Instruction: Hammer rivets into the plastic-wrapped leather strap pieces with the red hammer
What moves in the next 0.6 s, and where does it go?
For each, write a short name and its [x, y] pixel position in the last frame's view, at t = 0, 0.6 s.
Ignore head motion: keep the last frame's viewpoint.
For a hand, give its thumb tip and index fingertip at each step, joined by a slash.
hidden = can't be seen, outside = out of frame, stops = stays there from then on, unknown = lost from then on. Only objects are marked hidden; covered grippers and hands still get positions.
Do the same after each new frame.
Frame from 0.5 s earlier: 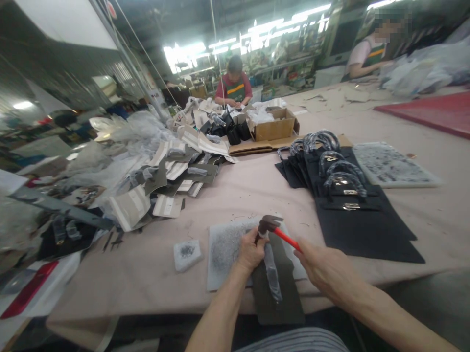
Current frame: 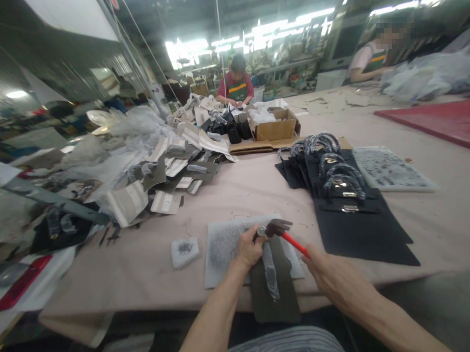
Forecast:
red-handled claw hammer: [292, 242] [299, 235]

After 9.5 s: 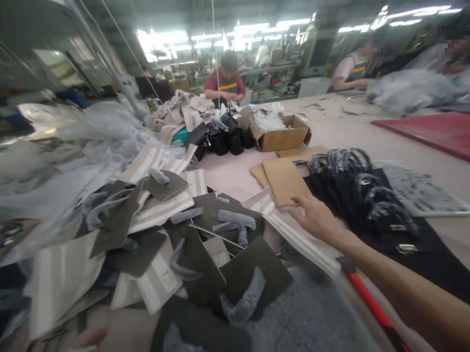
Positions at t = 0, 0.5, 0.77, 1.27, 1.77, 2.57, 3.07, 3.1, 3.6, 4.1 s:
red-handled claw hammer: [365, 296] [365, 296] [365, 296] [365, 296] [368, 307] outside [385, 301] [378, 299] outside outside
cylindrical metal rivet setter: hidden outside outside [312, 310] [316, 311] [325, 314] [324, 317] [325, 317] [300, 306] [314, 310]
olive leather piece with plastic-wrapped strap: [286, 182] [340, 243] outside outside outside outside outside outside outside outside
right hand: [287, 210]/[289, 204] [355, 261]/[345, 262] outside outside [377, 322]/[375, 317] outside unknown

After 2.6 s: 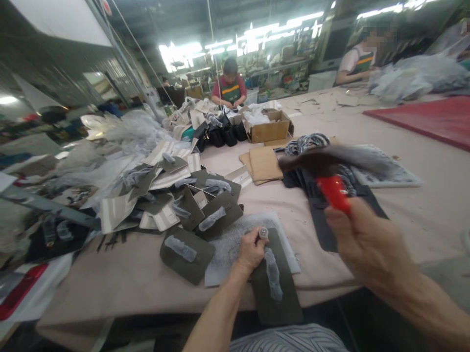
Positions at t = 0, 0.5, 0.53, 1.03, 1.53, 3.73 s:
red-handled claw hammer: [339, 198] [306, 229] [305, 230] [316, 245] [316, 245] [290, 246]
cylindrical metal rivet setter: [263, 234] [262, 235] [263, 235] [243, 222] [252, 226] [262, 242]
olive leather piece with plastic-wrapped strap: [275, 277] [275, 277] [275, 277] [265, 272] [275, 274] [276, 281]
left hand: [265, 240]/[268, 239] [265, 240]/[267, 238] [265, 240]/[267, 239] [252, 222]/[249, 220] [259, 229]/[256, 223] [265, 246]/[268, 244]

